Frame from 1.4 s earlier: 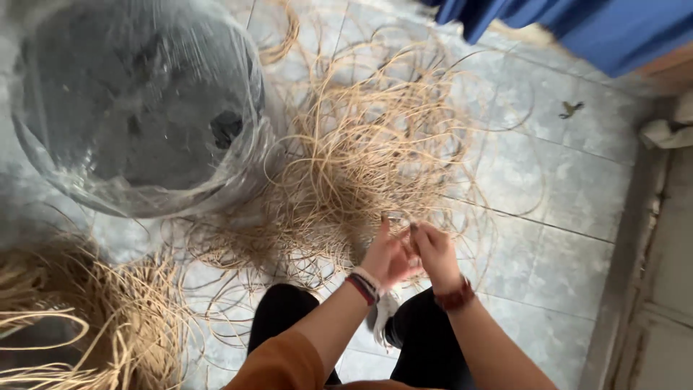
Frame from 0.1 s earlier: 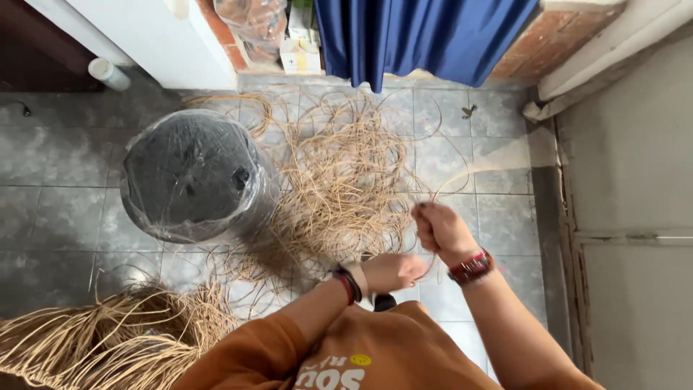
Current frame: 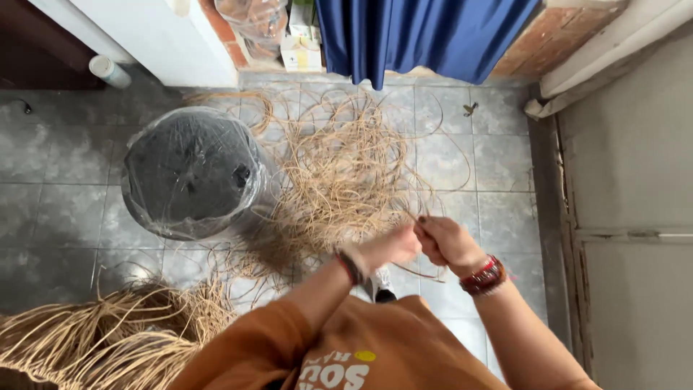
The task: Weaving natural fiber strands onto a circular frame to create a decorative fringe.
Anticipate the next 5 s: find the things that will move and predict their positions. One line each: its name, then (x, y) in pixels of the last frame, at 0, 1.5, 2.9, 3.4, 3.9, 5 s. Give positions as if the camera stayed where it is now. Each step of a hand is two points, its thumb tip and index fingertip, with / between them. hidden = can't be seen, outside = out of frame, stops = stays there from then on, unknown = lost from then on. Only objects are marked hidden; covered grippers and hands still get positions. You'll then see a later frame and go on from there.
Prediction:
long tan fiber strand: (415, 220) (421, 228) (417, 212) (398, 218) (422, 221) (465, 208)
left hand: (419, 249)/(426, 233) (403, 206)/(406, 220) (411, 234)/(408, 249) (373, 154)/(394, 160) (431, 204)/(448, 208) (359, 209)/(361, 215)
right hand: (424, 221)/(420, 237) (438, 245)/(428, 257) (410, 190)/(399, 196) (407, 239)/(399, 254) (406, 237)/(402, 255) (534, 221)/(534, 231)

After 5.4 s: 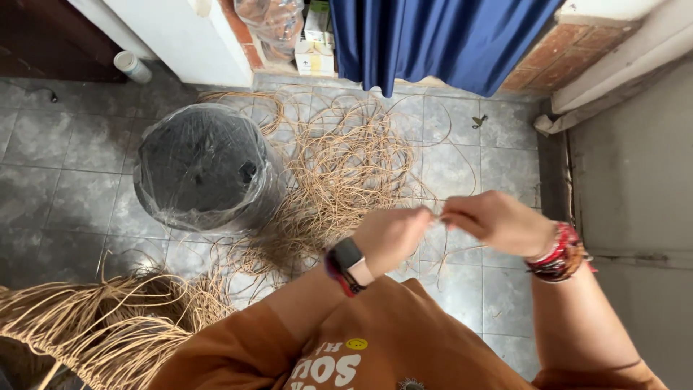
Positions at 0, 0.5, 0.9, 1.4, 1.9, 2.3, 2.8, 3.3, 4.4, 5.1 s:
long tan fiber strand: (437, 218) (393, 196) (275, 241) (156, 379) outside outside outside outside outside outside
left hand: (420, 226)/(421, 212) (387, 219)/(382, 194) (277, 264)/(246, 241) outside outside outside outside outside outside outside
right hand: (449, 217)/(454, 226) (395, 193)/(398, 201) (287, 226)/(284, 225) (153, 364)/(156, 358) outside outside outside outside outside outside

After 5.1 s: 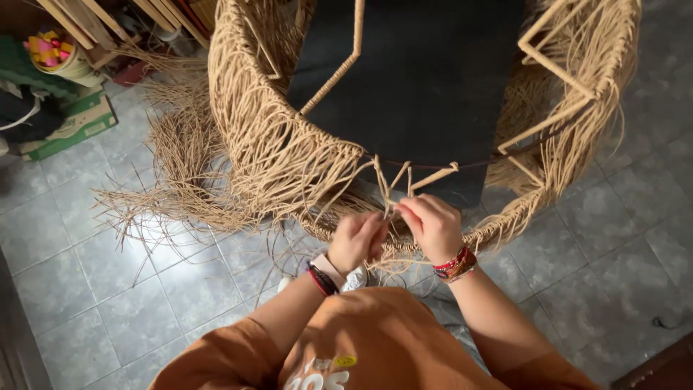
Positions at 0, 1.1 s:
left hand: (383, 221)/(386, 238) (384, 249)/(390, 255)
right hand: (396, 208)/(395, 204) (396, 199)/(381, 193)

